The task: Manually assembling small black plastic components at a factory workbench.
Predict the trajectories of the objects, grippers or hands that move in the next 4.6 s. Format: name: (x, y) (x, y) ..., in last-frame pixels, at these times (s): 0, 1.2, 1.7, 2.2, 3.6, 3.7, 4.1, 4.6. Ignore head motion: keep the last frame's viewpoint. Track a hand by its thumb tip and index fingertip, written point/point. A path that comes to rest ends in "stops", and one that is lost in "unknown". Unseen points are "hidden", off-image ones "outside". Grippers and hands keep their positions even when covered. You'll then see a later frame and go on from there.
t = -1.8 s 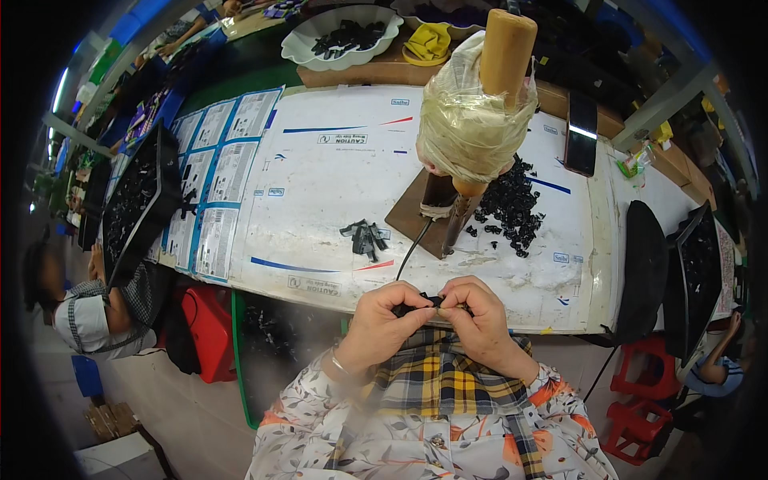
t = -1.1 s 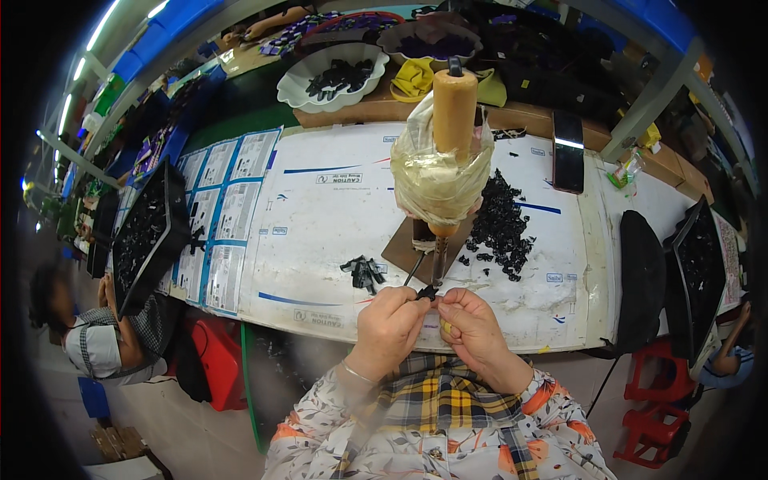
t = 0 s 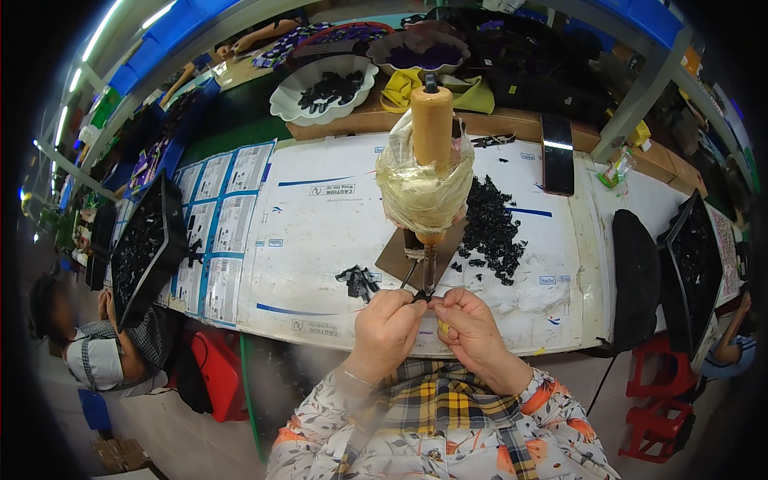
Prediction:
black plastic piece: (422, 296) (330, 329) hidden hidden hidden hidden hidden hidden
left hand: (421, 313)/(422, 307) (324, 325)/(323, 328) (269, 366)/(267, 364) (303, 326)/(302, 323) (342, 313)/(338, 300) (343, 312)/(338, 300) (348, 314)/(339, 300) (343, 320)/(347, 306)
right hand: (441, 308)/(447, 304) (464, 308)/(457, 304) (463, 306)/(449, 307) (461, 318)/(449, 322) (446, 337)/(445, 333) (446, 337)/(445, 333) (446, 334)/(446, 332) (441, 337)/(440, 333)

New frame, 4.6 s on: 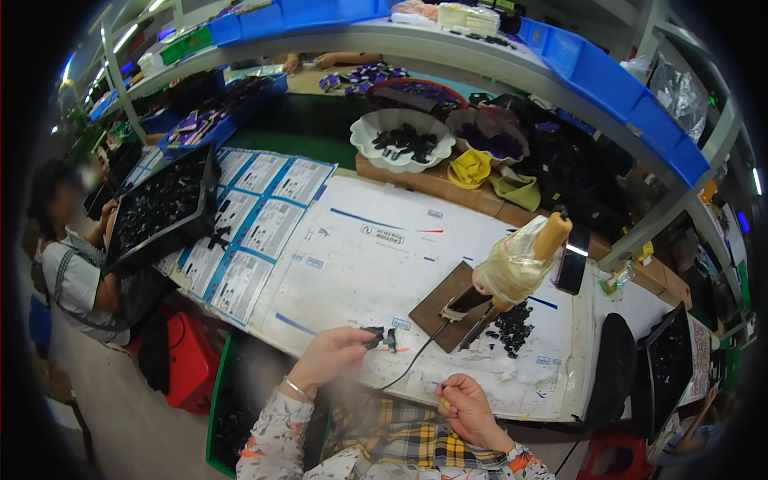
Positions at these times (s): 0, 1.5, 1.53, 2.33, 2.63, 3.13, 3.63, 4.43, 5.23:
black plastic piece: (372, 338) (442, 378) (442, 378) (445, 385) (445, 384) (446, 385) (444, 362) (447, 352) (447, 354)
left hand: (364, 353)/(370, 342) (435, 382)/(436, 378) (434, 382)/(436, 378) (439, 390)/(440, 386) (438, 389)/(439, 386) (444, 395)/(447, 391) (438, 378)/(443, 372) (439, 369)/(450, 359) (439, 370)/(450, 362)
right hand: (449, 389)/(449, 385) (461, 391)/(461, 385) (461, 390)/(461, 386) (451, 394)/(455, 392) (455, 393)/(457, 392) (456, 395)/(459, 392) (452, 372)/(454, 369) (458, 363)/(464, 360) (459, 365)/(465, 362)

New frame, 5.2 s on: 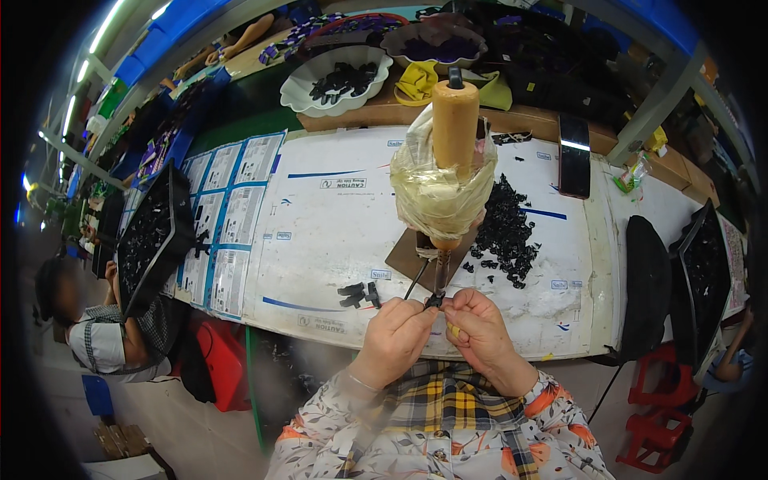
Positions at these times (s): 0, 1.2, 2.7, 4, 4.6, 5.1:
black plastic piece: (352, 300) (365, 312) (430, 334) (432, 298) stops
left hand: (428, 322)/(434, 312) (362, 325)/(360, 317) (429, 339)/(430, 338) (428, 321)/(433, 311) stops
right hand: (452, 310)/(458, 307) (457, 331)/(445, 329) (450, 346)/(452, 342) (448, 311)/(451, 305) (450, 312)/(456, 306) (451, 313)/(459, 306)

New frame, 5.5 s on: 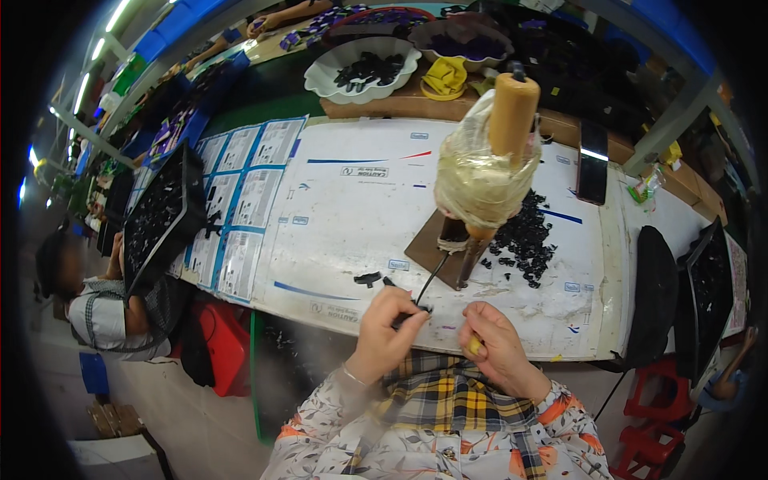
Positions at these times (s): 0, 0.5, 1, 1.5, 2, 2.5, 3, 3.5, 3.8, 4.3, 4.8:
black plastic piece: (367, 278) (375, 277) (352, 284) (366, 303) (432, 326) (442, 327) (445, 332) (446, 329) (450, 304) (453, 289) (453, 291)
left hand: (416, 313)/(412, 315) (370, 286)/(370, 277) (358, 285)/(352, 281) (366, 294)/(368, 300) (426, 334)/(429, 326) (435, 330)/(438, 327) (439, 335)/(440, 334) (444, 345)/(444, 342) (446, 322)/(447, 317) (446, 309)/(453, 302) (448, 308)/(454, 302)
right hand: (472, 316)/(469, 316) (473, 328)/(465, 323) (469, 330)/(458, 329) (470, 338)/(470, 328) (475, 335)/(475, 326) (467, 338)/(470, 333) (459, 343)/(462, 339) (461, 336)/(465, 331) (462, 314)/(464, 309) (467, 302)/(470, 297) (468, 302)/(473, 297)

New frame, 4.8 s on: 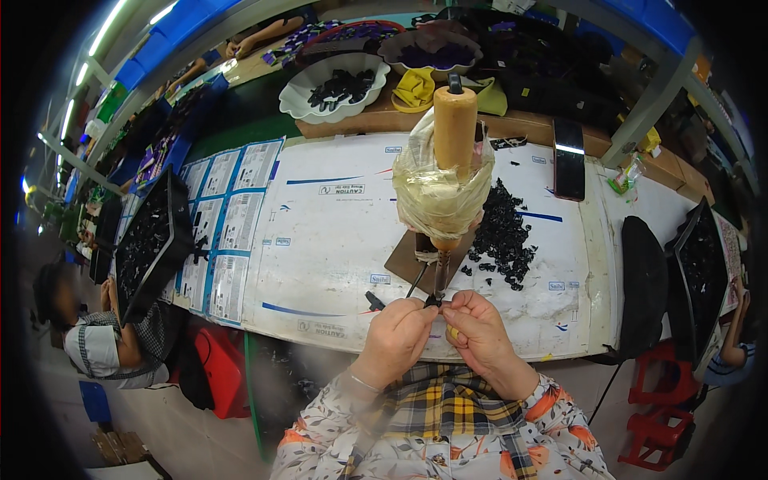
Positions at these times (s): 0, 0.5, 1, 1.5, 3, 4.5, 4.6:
black plastic piece: (432, 301) (407, 307) hidden hidden hidden hidden hidden
black plastic piece: (376, 301) (376, 301) (376, 301) hidden (419, 322) (432, 341) (432, 341)
left hand: (430, 318)/(434, 312) (407, 319)/(403, 314) (374, 313)/(370, 308) (383, 311)/(375, 307) (409, 330)/(408, 326) (430, 348)/(430, 345) (430, 348)/(430, 345)
right hand: (450, 310)/(454, 305) (454, 315)/(456, 309) (467, 331)/(462, 329) (466, 335)/(462, 330) (468, 321)/(470, 316) (454, 347)/(455, 343) (454, 347)/(455, 343)

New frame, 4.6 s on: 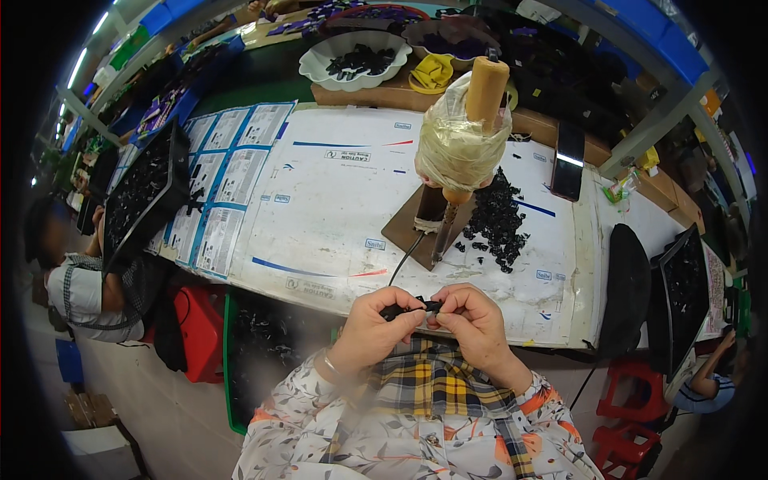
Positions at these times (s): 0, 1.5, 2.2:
black plastic piece: (422, 307) (427, 270) (428, 269)
left hand: (420, 315)/(419, 313) (419, 288)/(424, 282) (419, 287)/(427, 280)
right hand: (442, 318)/(444, 313) (445, 285)/(447, 279) (445, 282)/(450, 279)

